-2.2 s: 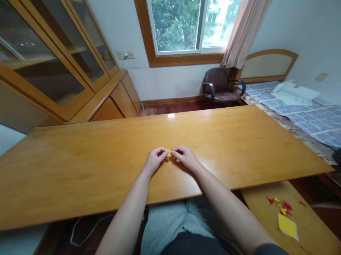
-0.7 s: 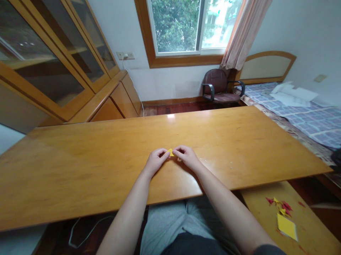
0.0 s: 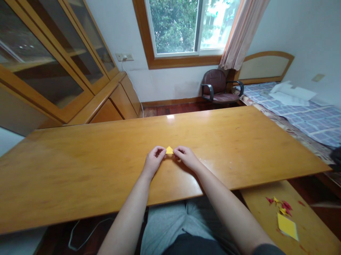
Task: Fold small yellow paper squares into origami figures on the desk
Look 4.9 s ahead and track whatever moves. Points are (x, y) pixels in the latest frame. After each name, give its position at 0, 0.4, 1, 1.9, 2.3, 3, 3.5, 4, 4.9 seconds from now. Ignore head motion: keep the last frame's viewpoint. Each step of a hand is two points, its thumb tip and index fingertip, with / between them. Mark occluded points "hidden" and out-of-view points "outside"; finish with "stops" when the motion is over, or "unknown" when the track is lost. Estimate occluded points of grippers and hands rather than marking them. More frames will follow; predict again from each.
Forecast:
left hand: (166, 151)/(166, 152) (169, 155)/(171, 153) (167, 154)/(168, 154) (169, 155)/(170, 151) (169, 156)/(172, 152) (171, 156)/(171, 153) (170, 155)/(169, 153) (164, 151)/(164, 147) (168, 155)/(168, 149)
right hand: (173, 152)/(174, 156) (176, 153)/(176, 156) (174, 151)/(173, 151) (174, 151)/(173, 155) (174, 151)/(173, 154) (174, 150)/(174, 153) (175, 149)/(175, 152) (178, 146)/(179, 150) (173, 152)/(174, 156)

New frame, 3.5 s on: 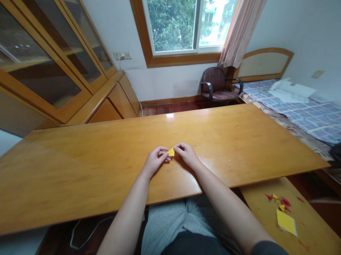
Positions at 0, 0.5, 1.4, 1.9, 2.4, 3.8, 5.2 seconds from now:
left hand: (169, 154)/(168, 152) (164, 150)/(163, 146) (168, 153)/(167, 148) (172, 156)/(175, 154) (168, 152)/(168, 153) stops

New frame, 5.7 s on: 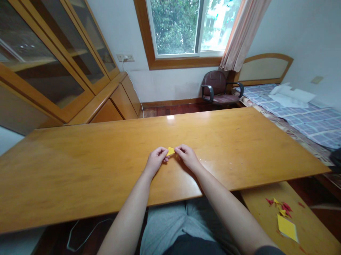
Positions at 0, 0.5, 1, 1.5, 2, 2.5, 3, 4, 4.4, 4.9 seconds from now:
folded yellow origami paper: (171, 152) (170, 152) (172, 158) (172, 155) (177, 149) (173, 153) (170, 151) stops

